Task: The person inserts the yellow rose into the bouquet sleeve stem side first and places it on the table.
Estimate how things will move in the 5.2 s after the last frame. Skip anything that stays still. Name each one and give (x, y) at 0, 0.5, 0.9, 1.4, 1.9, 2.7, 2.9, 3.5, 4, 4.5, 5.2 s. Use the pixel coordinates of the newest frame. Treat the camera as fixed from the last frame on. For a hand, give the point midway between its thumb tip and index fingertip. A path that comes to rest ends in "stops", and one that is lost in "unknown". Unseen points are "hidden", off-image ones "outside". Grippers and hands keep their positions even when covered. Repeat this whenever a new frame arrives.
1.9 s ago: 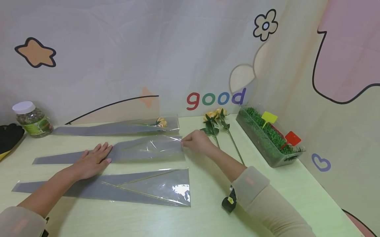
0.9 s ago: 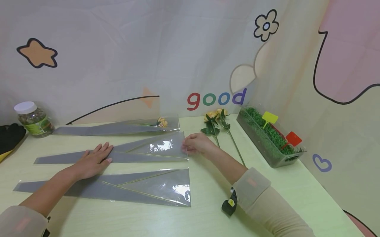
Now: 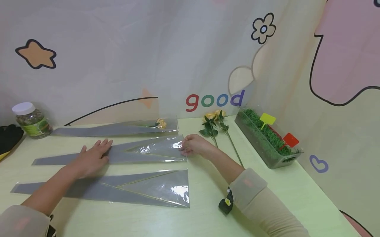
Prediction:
yellow rose with stem: (214, 136) (214, 136) (214, 136) (214, 136) (214, 136) (215, 139) (215, 139) (213, 139) (213, 139) (212, 134) (216, 122)
left hand: (121, 146) (161, 137) (181, 140) (183, 142) (183, 141) (183, 138) (183, 138) (182, 137) (183, 137) (182, 137) (182, 133)
right hand: (185, 143) (184, 144) (185, 144) (185, 144) (186, 141) (214, 131) (214, 135) (214, 136) (213, 133) (212, 126) (221, 111)

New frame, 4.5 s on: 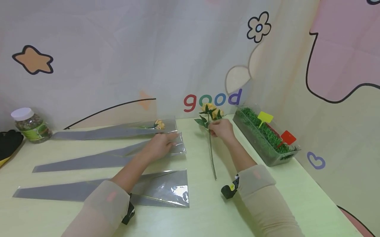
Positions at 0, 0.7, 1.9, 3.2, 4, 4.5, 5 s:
yellow rose with stem: (210, 134) (214, 121) (219, 117) (203, 124) (193, 125) (194, 126) (190, 127)
right hand: (210, 126) (218, 111) (226, 112) (213, 118) (208, 118) (209, 118) (203, 119)

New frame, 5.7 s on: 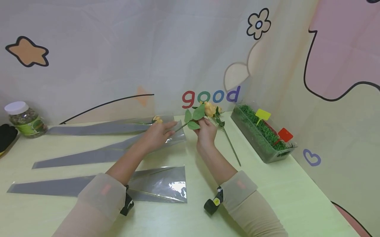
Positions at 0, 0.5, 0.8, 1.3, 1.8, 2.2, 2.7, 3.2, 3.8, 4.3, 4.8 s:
yellow rose with stem: (185, 125) (183, 126) (184, 127) (181, 127) (179, 126) (175, 126) (172, 128) (171, 128) (168, 131) (164, 132) (162, 133)
right hand: (198, 116) (200, 117) (206, 114) (206, 116) (204, 115) (202, 115) (201, 117) (200, 118) (196, 120) (192, 121) (190, 123)

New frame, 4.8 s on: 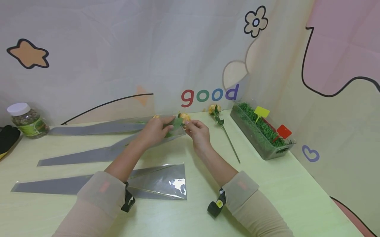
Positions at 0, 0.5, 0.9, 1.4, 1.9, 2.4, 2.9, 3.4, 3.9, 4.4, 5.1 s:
yellow rose with stem: (161, 132) (160, 132) (157, 133) (153, 134) (149, 136) (147, 137) (144, 139) (142, 139) (140, 141) stops
left hand: (178, 122) (179, 122) (179, 121) (178, 120) (178, 121) (178, 121) (177, 121) (177, 121) (163, 123) (130, 143) (119, 155)
right hand: (189, 122) (188, 120) (185, 122) (184, 123) (183, 122) (181, 123) (177, 122) (180, 123) (180, 124) (181, 127) (180, 131)

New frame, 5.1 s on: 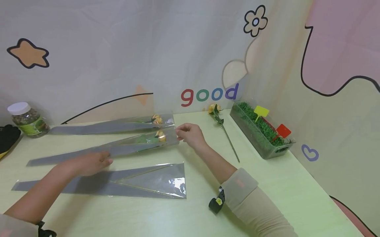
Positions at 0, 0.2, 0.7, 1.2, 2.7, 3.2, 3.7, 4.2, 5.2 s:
left hand: (119, 154) (119, 155) (117, 154) (114, 159) (97, 179) stops
right hand: (180, 130) (180, 133) (183, 133) (186, 151) (187, 170) (189, 175) (185, 164) (187, 152) (185, 157)

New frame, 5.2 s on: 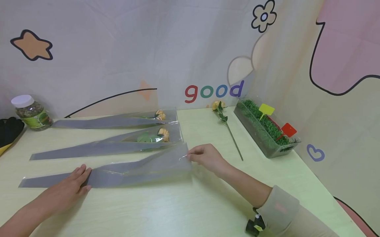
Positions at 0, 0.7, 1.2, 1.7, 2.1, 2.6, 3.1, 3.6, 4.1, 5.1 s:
left hand: (101, 174) (101, 174) (100, 173) (100, 172) (100, 171) (113, 165) (160, 149) (177, 148) (180, 147) (180, 147)
right hand: (188, 155) (190, 153) (190, 152) (191, 151) (191, 151) (190, 150) (189, 150) (189, 149) (188, 149) (199, 135)

